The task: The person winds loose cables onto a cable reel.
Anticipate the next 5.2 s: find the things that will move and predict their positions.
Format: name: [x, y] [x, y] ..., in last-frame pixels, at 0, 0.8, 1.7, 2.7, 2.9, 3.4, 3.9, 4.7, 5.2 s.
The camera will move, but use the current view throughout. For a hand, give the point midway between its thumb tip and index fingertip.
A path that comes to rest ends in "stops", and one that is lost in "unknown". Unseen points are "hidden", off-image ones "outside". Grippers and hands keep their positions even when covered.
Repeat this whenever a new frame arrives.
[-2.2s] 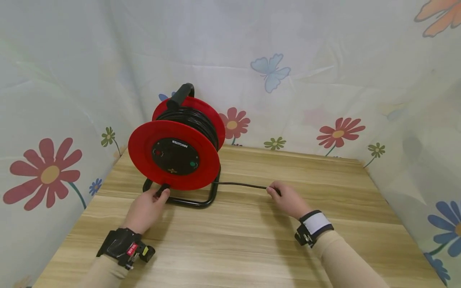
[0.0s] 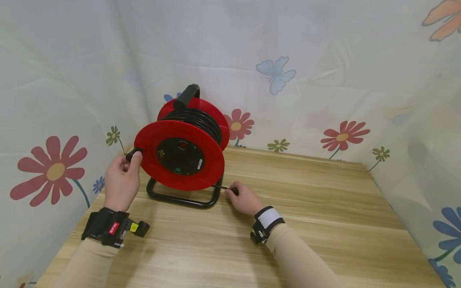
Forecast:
black power cable with plug: [226, 188] [223, 189] [194, 195] [199, 120] stops
left hand: [143, 160] [149, 147] [163, 140] [187, 143] [193, 146] [201, 151] [208, 155] [219, 172] [220, 180]
right hand: [231, 190] [224, 188] stops

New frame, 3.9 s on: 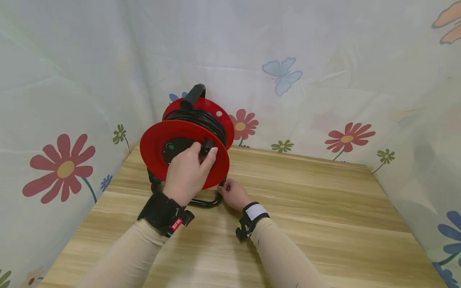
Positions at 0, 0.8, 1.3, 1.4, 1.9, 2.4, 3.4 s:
left hand: [214, 156] [224, 172] [225, 180] [225, 181] [224, 189] [219, 195] [202, 200]

